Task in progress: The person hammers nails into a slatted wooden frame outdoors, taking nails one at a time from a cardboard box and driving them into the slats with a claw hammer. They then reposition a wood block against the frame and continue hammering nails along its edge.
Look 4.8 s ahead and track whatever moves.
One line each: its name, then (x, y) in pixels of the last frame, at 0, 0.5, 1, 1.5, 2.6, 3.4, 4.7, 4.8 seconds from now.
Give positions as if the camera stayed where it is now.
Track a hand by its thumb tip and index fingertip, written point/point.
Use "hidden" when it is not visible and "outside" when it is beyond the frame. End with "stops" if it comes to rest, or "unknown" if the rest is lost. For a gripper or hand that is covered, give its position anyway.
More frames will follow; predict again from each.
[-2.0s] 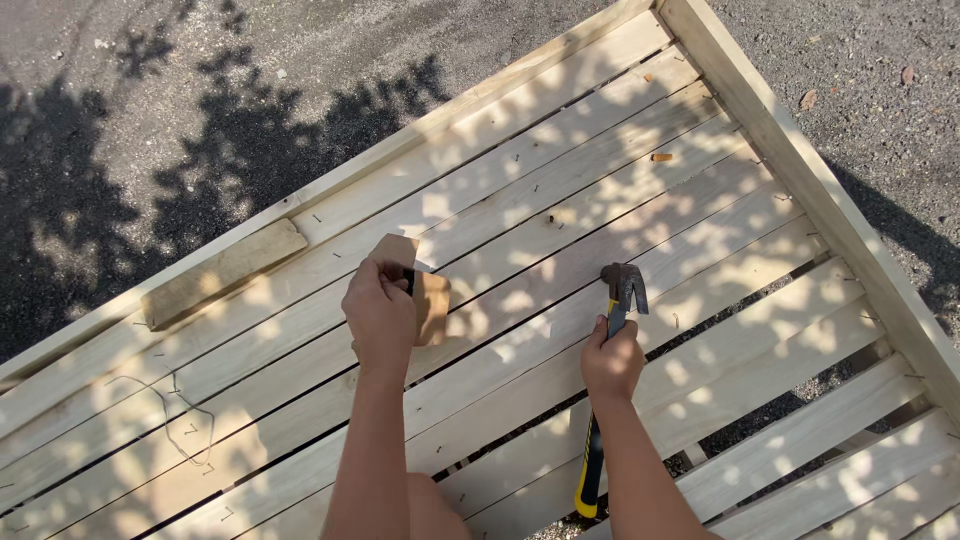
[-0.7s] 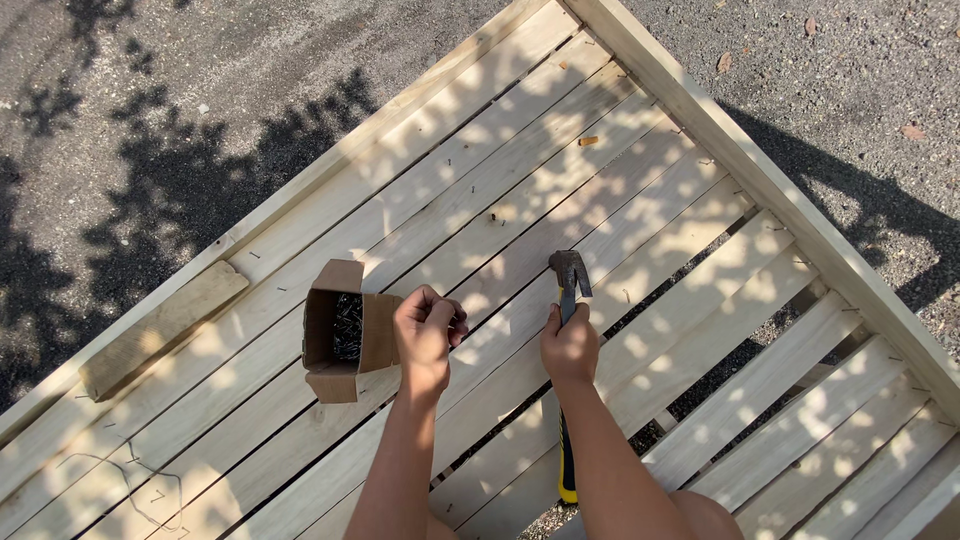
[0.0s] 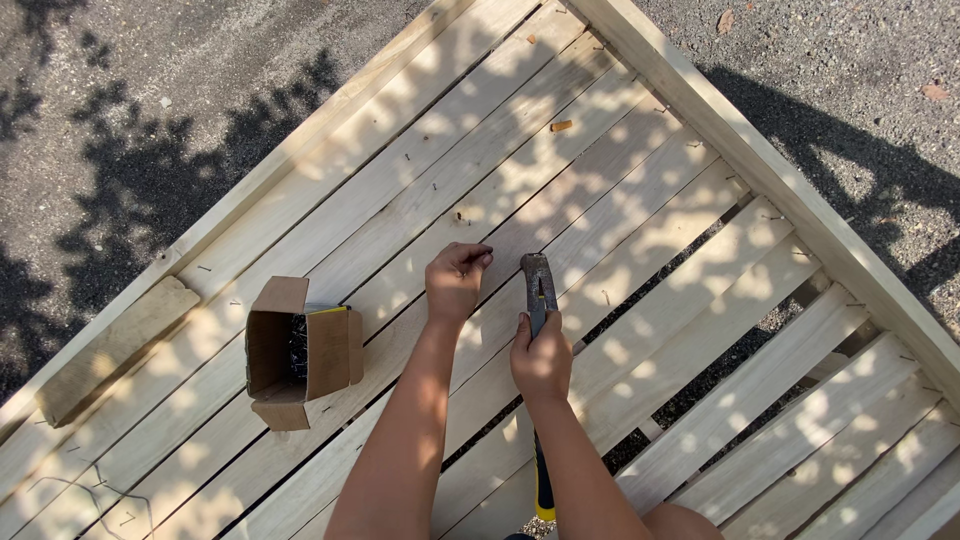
claw hammer with yellow and black handle: (540, 368) (542, 370) (544, 369) (559, 360) (573, 357) (577, 402) (563, 396) (563, 397)
left hand: (487, 252)/(487, 245) (493, 252)/(494, 249) (500, 259)/(498, 258) (506, 259)/(504, 259) (487, 266)/(484, 250) (490, 260)/(485, 241) (322, 306)/(324, 303) (312, 311)/(310, 309)
right hand: (524, 317)/(538, 321) (524, 317)/(541, 321) (526, 319)/(540, 325) (530, 311)/(543, 320) (539, 302)/(550, 301) (559, 360)/(569, 371) (544, 343)/(561, 353) (544, 344)/(559, 355)

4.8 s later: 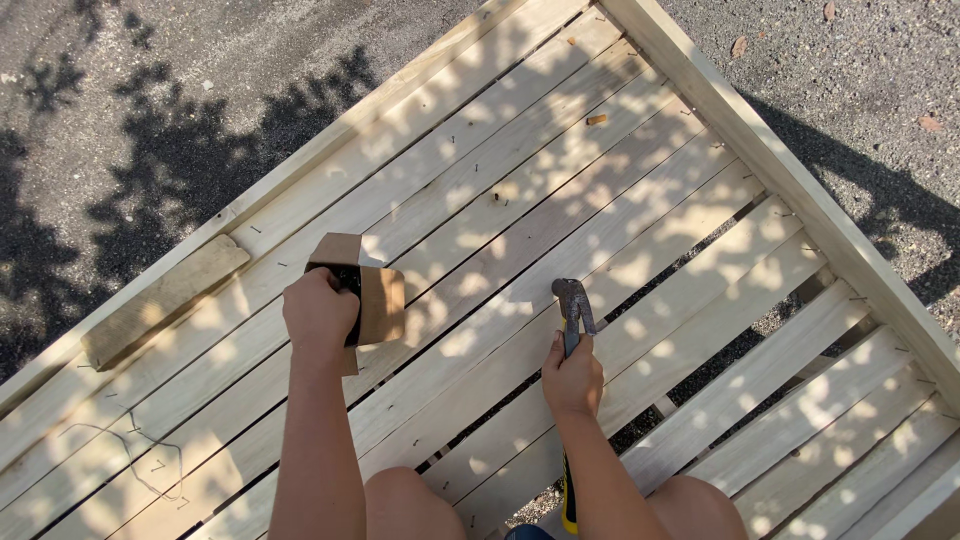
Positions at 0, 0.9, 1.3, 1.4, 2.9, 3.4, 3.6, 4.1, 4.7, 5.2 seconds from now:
claw hammer with yellow and black handle: (571, 387) (559, 394) (592, 408) (600, 412) (607, 376) (606, 378) (594, 369) (606, 361) (592, 393) (519, 395)
left hand: (339, 286)/(336, 284) (535, 273)/(530, 273) (535, 275)/(533, 276) (535, 277)/(534, 278) (551, 291)/(544, 279) (522, 297)/(520, 281) (523, 293)/(521, 278) (524, 289)/(523, 274) (524, 279)/(520, 259) (357, 304)/(361, 299)
right hand: (556, 335)/(569, 347) (546, 346)/(556, 358) (591, 359)/(584, 373) (602, 361)/(593, 376) (585, 329)/(591, 341) (585, 336)/(592, 333) (578, 324)/(588, 331) (586, 322)/(594, 328) (581, 346)/(578, 372) (494, 351)/(504, 367)

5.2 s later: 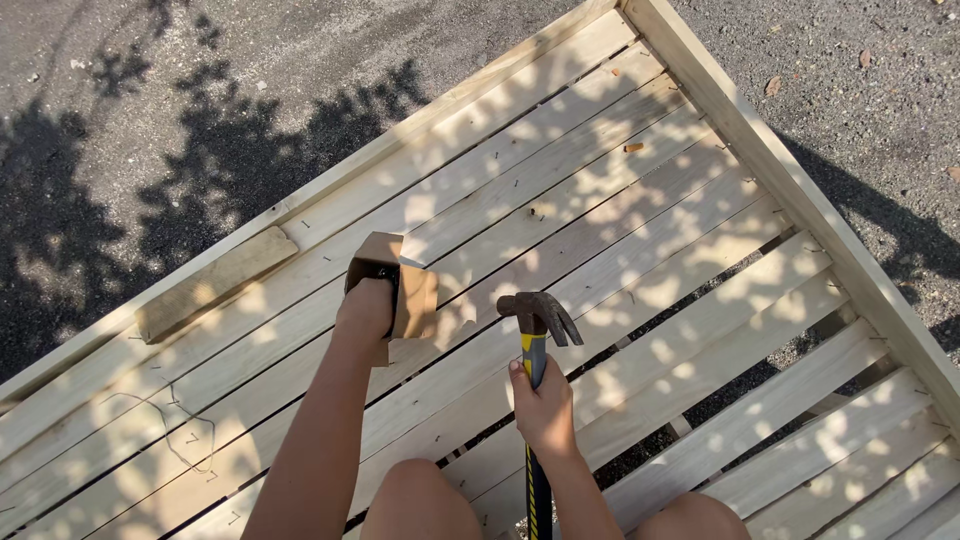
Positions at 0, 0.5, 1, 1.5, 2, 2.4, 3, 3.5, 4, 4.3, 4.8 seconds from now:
claw hammer with yellow and black handle: (535, 405) (553, 422) (607, 437) (601, 425) (601, 426) (599, 425) (698, 368) (664, 380) (662, 383) (648, 377) (668, 382)
small steel nail: hidden hidden (519, 328) (562, 327) (566, 320) (568, 321) (577, 327) (581, 329) hidden hidden hidden
left hand: (383, 304)/(386, 299) (381, 298)/(384, 296) (534, 328)/(529, 313) (572, 326)/(566, 326) (570, 320)/(564, 324) (572, 321)/(564, 323) (572, 330)/(570, 307) (578, 330)/(567, 304) (546, 331)/(528, 297) stops
right hand: (514, 360)/(522, 377) (535, 381)/(540, 395) (623, 383)/(608, 397) (624, 376)/(610, 388) (622, 379)/(607, 391) (621, 377)/(606, 387) (670, 341)/(673, 355) (638, 365)/(649, 373) (639, 372)/(638, 370) stops

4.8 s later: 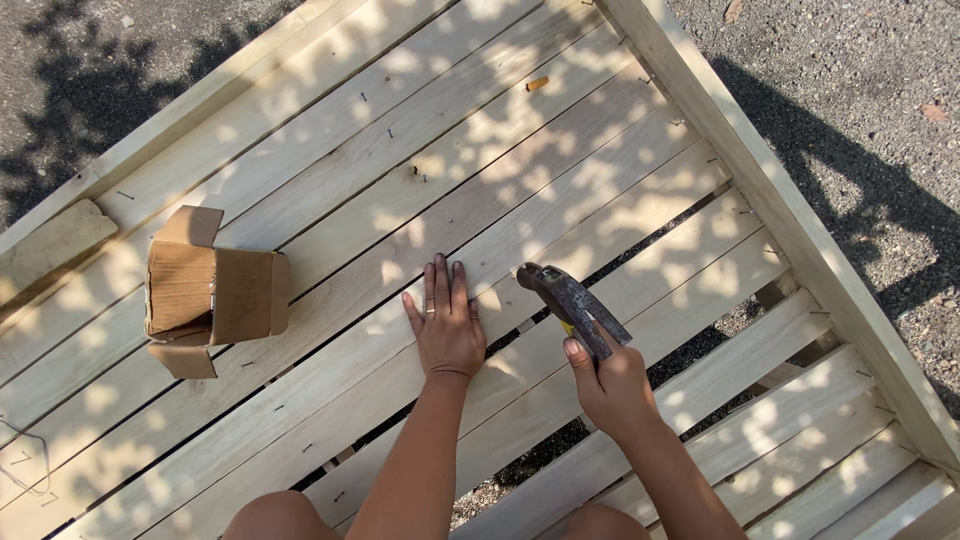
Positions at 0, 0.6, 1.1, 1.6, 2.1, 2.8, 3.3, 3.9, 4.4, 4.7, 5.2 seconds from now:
claw hammer with yellow and black handle: (600, 360) (595, 359) (628, 372) (626, 355) (519, 383) (530, 410) (527, 408) (531, 423) (531, 434) (536, 443) (526, 435)
open cardboard box of nails: (213, 294) (213, 294) (213, 294) (213, 294) (223, 275) (362, 311) (357, 321) stops
small steel nail: hidden hidden hidden hidden hidden hidden hidden hidden (404, 323) (504, 374) (535, 352)
left hand: (471, 301)/(456, 263) (472, 303)/(457, 264) (467, 311)/(452, 269) (477, 287)/(462, 245) (309, 242)/(283, 220) (393, 247)/(392, 249) (400, 252)/(408, 247) (395, 243)/(408, 223) (430, 263)/(432, 250) (512, 320)/(507, 310) (518, 328)/(517, 322)
right hand: (562, 345)/(571, 352) (573, 348)/(582, 354) (611, 345)/(623, 369) (609, 326)/(621, 347) (544, 328)/(549, 339) (569, 349)/(570, 359) (566, 347)/(566, 358) (553, 364)/(563, 375) (554, 370)/(559, 382) (562, 370)/(557, 381) (541, 381)/(547, 389)

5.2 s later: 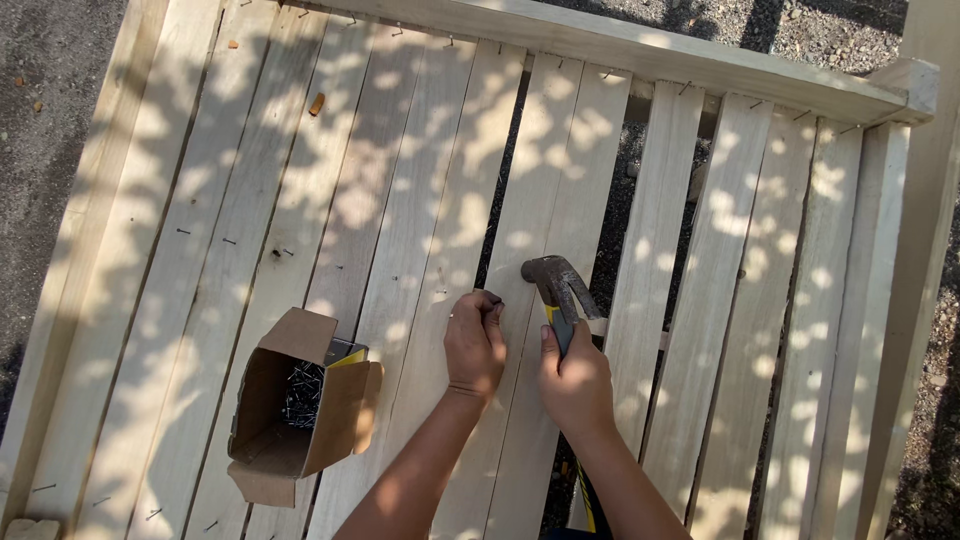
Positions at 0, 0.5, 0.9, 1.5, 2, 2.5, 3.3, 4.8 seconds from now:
claw hammer with yellow and black handle: (573, 382) (575, 382) (576, 382) (585, 399) (584, 393) (609, 405) (619, 363) (598, 408)
left hand: (495, 305)/(489, 301) (506, 308)/(498, 301) (508, 303)/(496, 304) (513, 298)/(497, 295) (497, 317)/(490, 292) (492, 309)/(489, 290) (494, 282)/(490, 265) (422, 304)/(419, 305)
right hand: (546, 329)/(558, 331) (548, 331)/(561, 338) (549, 330)/(561, 340) (555, 353)/(567, 360) (550, 352)/(562, 368) (560, 351)/(572, 357) (579, 292)/(593, 313) (579, 335)/(582, 352)

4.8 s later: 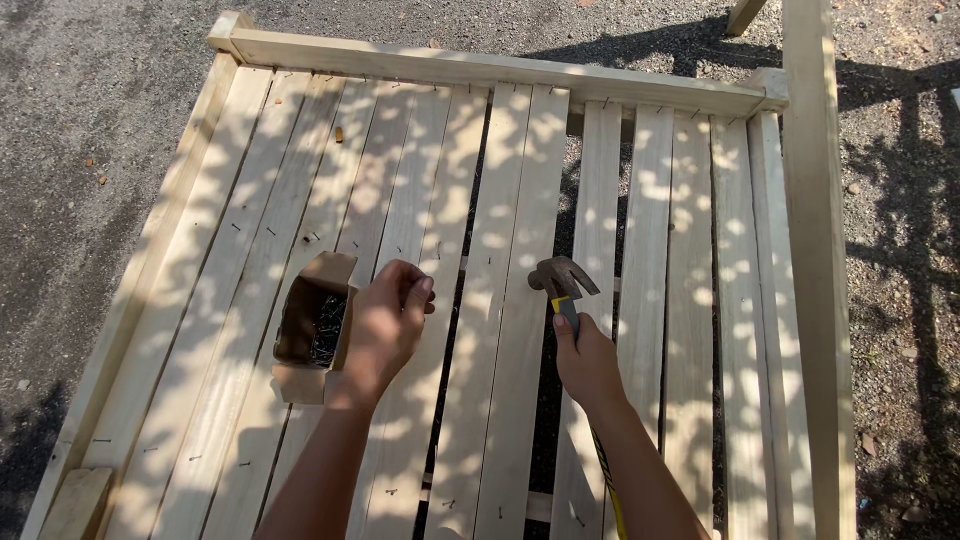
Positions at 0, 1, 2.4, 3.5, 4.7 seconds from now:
claw hammer with yellow and black handle: (585, 382) (594, 338) (602, 370) (611, 370) (635, 363)
small steel nail: (427, 297) (512, 296) (527, 294) (519, 304) (541, 291)
left hand: (420, 286)/(418, 291) (510, 293)/(507, 293) (522, 300)/(514, 286) (511, 308)/(507, 290) (541, 292)/(538, 294)
right hand: (559, 314)/(566, 337) (558, 291)/(574, 307) (571, 333)/(587, 331) (588, 327)/(592, 352) (601, 327)/(608, 342)

